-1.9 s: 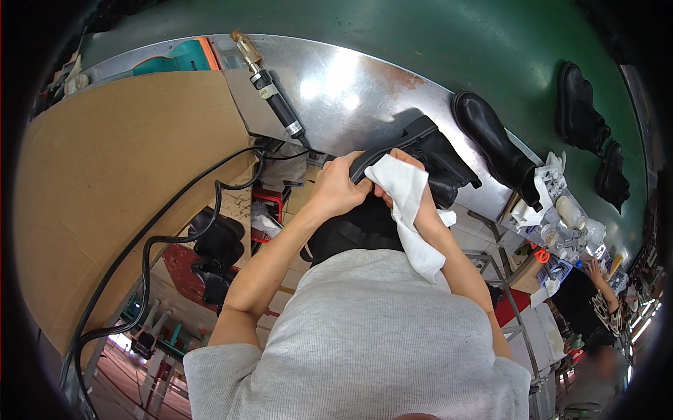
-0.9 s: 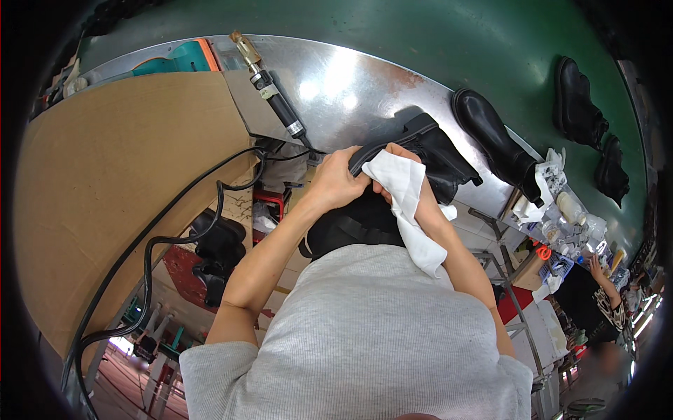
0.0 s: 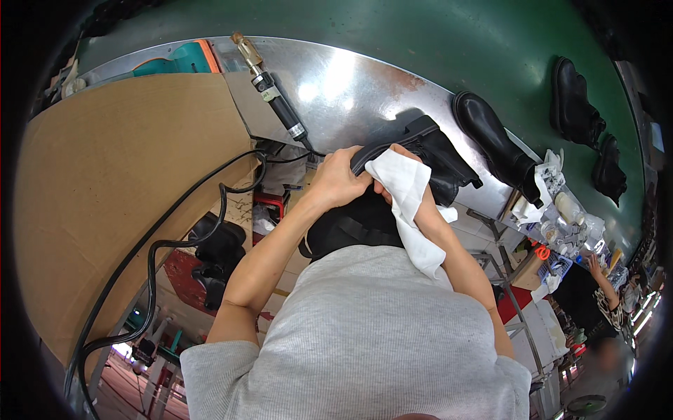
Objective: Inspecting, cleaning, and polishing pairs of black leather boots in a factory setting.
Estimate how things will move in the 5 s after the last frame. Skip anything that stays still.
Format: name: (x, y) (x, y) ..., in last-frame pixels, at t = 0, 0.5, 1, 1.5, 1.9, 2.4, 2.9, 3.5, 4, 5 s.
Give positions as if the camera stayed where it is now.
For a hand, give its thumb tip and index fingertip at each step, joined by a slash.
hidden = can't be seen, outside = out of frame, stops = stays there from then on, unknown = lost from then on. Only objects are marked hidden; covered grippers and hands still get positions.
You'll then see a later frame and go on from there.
right hand: (380, 162)/(385, 173) (379, 161)/(384, 171) (379, 160)/(386, 171) (378, 163)/(384, 173) (378, 162)/(385, 174) (390, 159)/(392, 166) (393, 157)/(393, 163) (388, 157)/(391, 164) (389, 157)/(392, 165) (383, 157)/(387, 165)

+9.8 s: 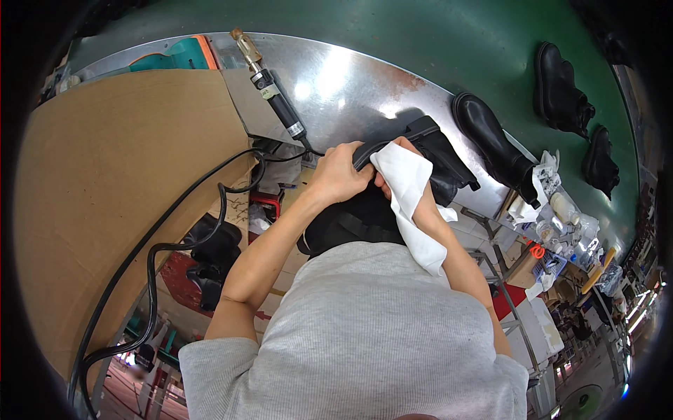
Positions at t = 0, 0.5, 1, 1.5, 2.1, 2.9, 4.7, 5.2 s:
right hand: (383, 154)/(385, 163) (388, 150)/(389, 157) (395, 149)/(392, 156) (391, 153)/(385, 148) (386, 152)/(388, 163) (389, 153)/(390, 162) (385, 152)/(384, 158) (389, 148)/(387, 152)

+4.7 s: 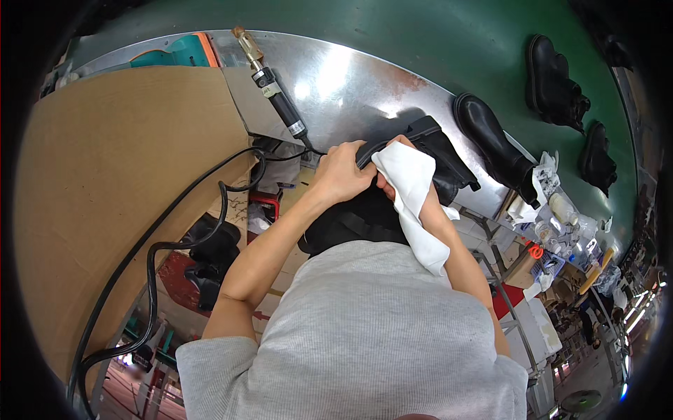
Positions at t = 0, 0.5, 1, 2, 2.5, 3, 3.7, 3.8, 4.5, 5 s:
black leather boot: (433, 155) (435, 152) (427, 158) (425, 150) (411, 132) (409, 100) (421, 120) (433, 123) (417, 118) (436, 124)
white cloth: (412, 197) (411, 189) (393, 174) (397, 158) (505, 236) (538, 296) (512, 243) (523, 229) (506, 239) (529, 227)
clear plastic bottle: (545, 231) (545, 231) (545, 231) (545, 231) (545, 231) (545, 231) (545, 231) (544, 234) (552, 260) (559, 235)
left hand: (371, 163)/(365, 156) (373, 159)/(365, 150) (366, 155)/(360, 141) (365, 145)/(358, 134) (396, 118)/(368, 88) (414, 63)/(391, 27) (441, 86)/(410, 27) (450, 86)/(418, 28) (423, 74)/(402, 47) (441, 92)/(429, 50)
right hand: (386, 150)/(385, 156) (390, 146)/(388, 149) (376, 145)/(370, 150) (382, 136)/(370, 141) (509, 203)/(492, 187) (550, 308)/(557, 303) (536, 252)/(537, 245) (548, 235)/(548, 231) (516, 240)/(537, 242) (550, 223)/(551, 216)

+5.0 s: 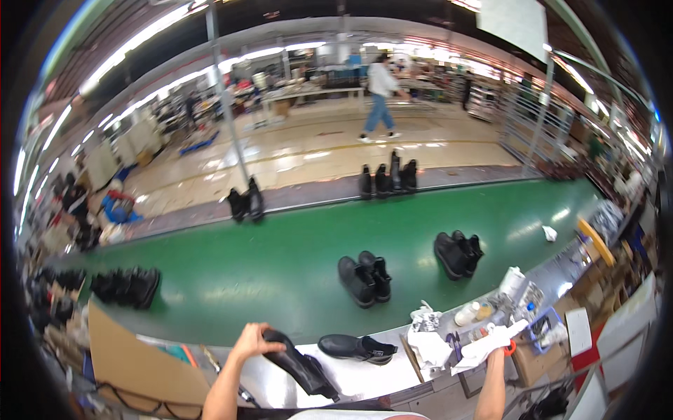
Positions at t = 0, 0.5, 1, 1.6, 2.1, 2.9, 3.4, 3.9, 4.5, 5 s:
black leather boot: (298, 364) (292, 381) (293, 381) (295, 380) (299, 364) (296, 378) (303, 378) (301, 380) (303, 371) (308, 371)
white cloth: (486, 346) (487, 351) (399, 382) (319, 371) (316, 360) (309, 359) (320, 359) (323, 367) (337, 372) (338, 367)
clear plastic bottle: (498, 319) (479, 331) stops
left hand: (283, 348)/(272, 333) (281, 362)/(282, 347) (286, 352)/(291, 341) (293, 345)/(297, 338) (290, 341)/(297, 332) (297, 342)/(302, 334) (303, 347)/(308, 338) stops
right hand: (493, 323)/(490, 319) (504, 319)/(500, 314) (375, 362)/(364, 353) (301, 346)/(303, 336) (301, 341)/(307, 335) (301, 342)/(306, 333) (307, 344)/(314, 338) (309, 348)/(316, 341) stops

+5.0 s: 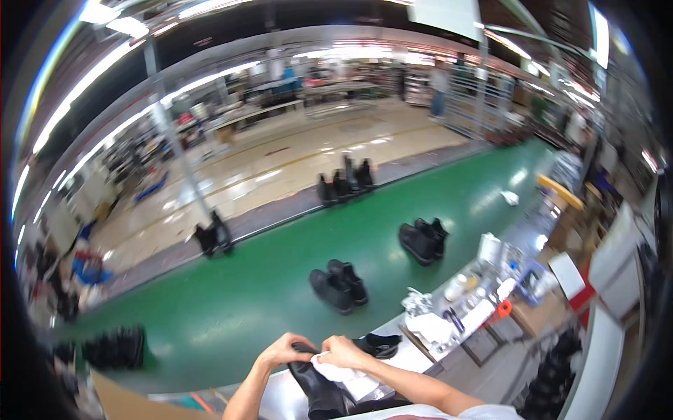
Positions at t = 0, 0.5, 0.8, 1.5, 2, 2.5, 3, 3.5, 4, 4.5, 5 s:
black leather boot: (321, 390) (297, 348) (296, 347) (296, 344) (314, 384) (313, 389) (311, 395) (311, 400) (314, 400) (314, 403) (314, 407)
white cloth: (347, 376) (328, 372) (326, 370) (320, 364) (317, 369) (317, 372) (317, 374) (317, 379) (318, 377) (315, 381) (323, 388)

